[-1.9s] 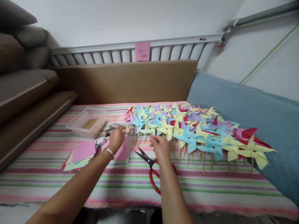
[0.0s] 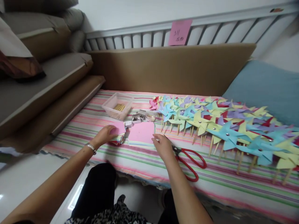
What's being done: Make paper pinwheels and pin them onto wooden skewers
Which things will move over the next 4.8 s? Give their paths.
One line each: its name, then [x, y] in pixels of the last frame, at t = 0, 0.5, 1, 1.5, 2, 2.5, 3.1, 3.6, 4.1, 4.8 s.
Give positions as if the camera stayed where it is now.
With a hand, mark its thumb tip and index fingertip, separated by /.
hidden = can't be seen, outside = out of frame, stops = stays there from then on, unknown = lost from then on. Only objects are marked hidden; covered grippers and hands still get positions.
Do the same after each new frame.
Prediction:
pink creased paper square: [118, 128] [117, 128] [118, 125] [160, 130] [155, 126] [135, 115] [134, 115] [125, 109] [122, 106] [127, 108]
red-handled scissors: [182, 156] [182, 156] [182, 156] [182, 156] [182, 156] [179, 151] [179, 156] [151, 146] [140, 140] [141, 139]
left hand: [117, 135]/[117, 129] [115, 135]/[115, 128] [113, 125]/[115, 126] [147, 131]/[154, 131] [143, 121]/[150, 123] [135, 118]/[134, 115] [135, 118]/[135, 115] [127, 111]/[128, 109] [125, 109]/[125, 108] [130, 112]/[129, 111]
right hand: [153, 138]/[152, 135] [152, 138]/[151, 135] [153, 138]/[152, 135] [169, 121]/[158, 124] [159, 126]/[159, 124] [177, 144]/[177, 139] [184, 165]/[183, 149] [144, 148]/[142, 141] [133, 134]/[134, 137] [133, 134]/[135, 137]

